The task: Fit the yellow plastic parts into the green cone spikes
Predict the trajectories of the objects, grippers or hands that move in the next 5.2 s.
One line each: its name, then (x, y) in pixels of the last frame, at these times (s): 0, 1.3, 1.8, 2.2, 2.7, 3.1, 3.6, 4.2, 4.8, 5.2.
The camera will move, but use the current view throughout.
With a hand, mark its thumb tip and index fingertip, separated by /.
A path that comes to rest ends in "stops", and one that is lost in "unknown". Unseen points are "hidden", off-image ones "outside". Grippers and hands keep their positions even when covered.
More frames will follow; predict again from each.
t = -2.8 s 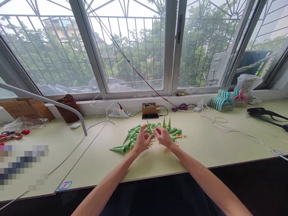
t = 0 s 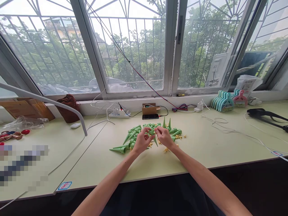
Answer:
green plastic cone spike: (154, 137) (152, 134) (151, 131) (152, 131) (152, 133) (153, 133) (153, 134) (153, 134) (151, 132) (152, 131)
left hand: (154, 136)/(152, 131) (149, 128)/(149, 132) (149, 128)/(149, 132) (150, 129)/(150, 132) (152, 130)/(151, 131) (152, 130)/(151, 131) (152, 131)/(151, 130) (153, 132)/(151, 130) (155, 135)/(152, 130) (154, 137)/(153, 130)

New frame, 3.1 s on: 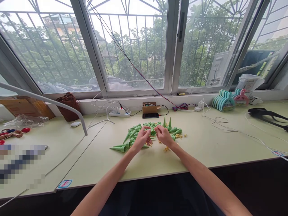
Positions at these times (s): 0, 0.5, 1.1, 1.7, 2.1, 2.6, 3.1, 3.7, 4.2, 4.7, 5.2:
left hand: (152, 130)/(151, 130) (152, 130)/(151, 129) (153, 131)/(151, 129) (155, 134)/(152, 129) (154, 136)/(153, 129) (154, 135)/(153, 127) (150, 128)/(149, 129) (153, 130)/(152, 128) (154, 132)/(151, 128) (156, 135)/(151, 128) (156, 135)/(152, 128)

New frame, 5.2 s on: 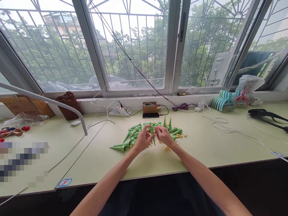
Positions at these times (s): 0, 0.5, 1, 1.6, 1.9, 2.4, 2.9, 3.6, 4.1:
green plastic cone spike: (153, 134) (153, 133) (153, 131) (151, 132) (152, 131) (153, 132) (152, 131) (152, 129) (153, 128)
left hand: (156, 135)/(152, 128) (155, 135)/(154, 128) (151, 129)/(150, 126) (151, 127)/(151, 130) (151, 128)/(151, 130) (153, 130)/(152, 129) (154, 134)/(152, 129) (156, 136)/(152, 127) (154, 133)/(152, 126)

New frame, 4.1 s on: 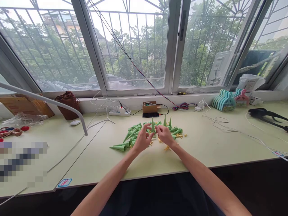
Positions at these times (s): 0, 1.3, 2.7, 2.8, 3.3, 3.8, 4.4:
left hand: (154, 133)/(152, 126) (155, 131)/(152, 129) (155, 132)/(152, 127) (155, 132)/(151, 126) (149, 125)/(151, 131) (148, 126)/(151, 138) (149, 127)/(149, 132)

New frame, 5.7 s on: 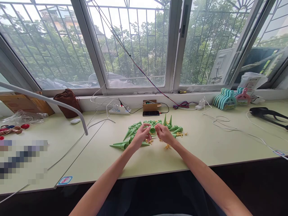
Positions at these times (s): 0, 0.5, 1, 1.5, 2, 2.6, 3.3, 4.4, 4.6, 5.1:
left hand: (152, 127)/(151, 127) (153, 127)/(152, 126) (153, 128)/(152, 126) (154, 128)/(151, 125) (154, 129)/(150, 124) (154, 129)/(151, 124) (155, 132)/(151, 126) (153, 132)/(157, 130) (152, 130)/(157, 130) (155, 129)/(155, 128)

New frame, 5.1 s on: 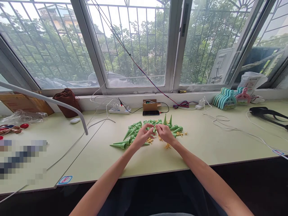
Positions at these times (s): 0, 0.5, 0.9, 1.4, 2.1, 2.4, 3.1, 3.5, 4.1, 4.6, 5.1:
left hand: (155, 128)/(155, 127) (155, 130)/(151, 128) (157, 131)/(152, 134) (157, 131)/(153, 134) (157, 136)/(153, 133) (157, 136)/(152, 132) (154, 134)/(151, 133) (156, 134)/(151, 132) (151, 126)/(150, 131) stops

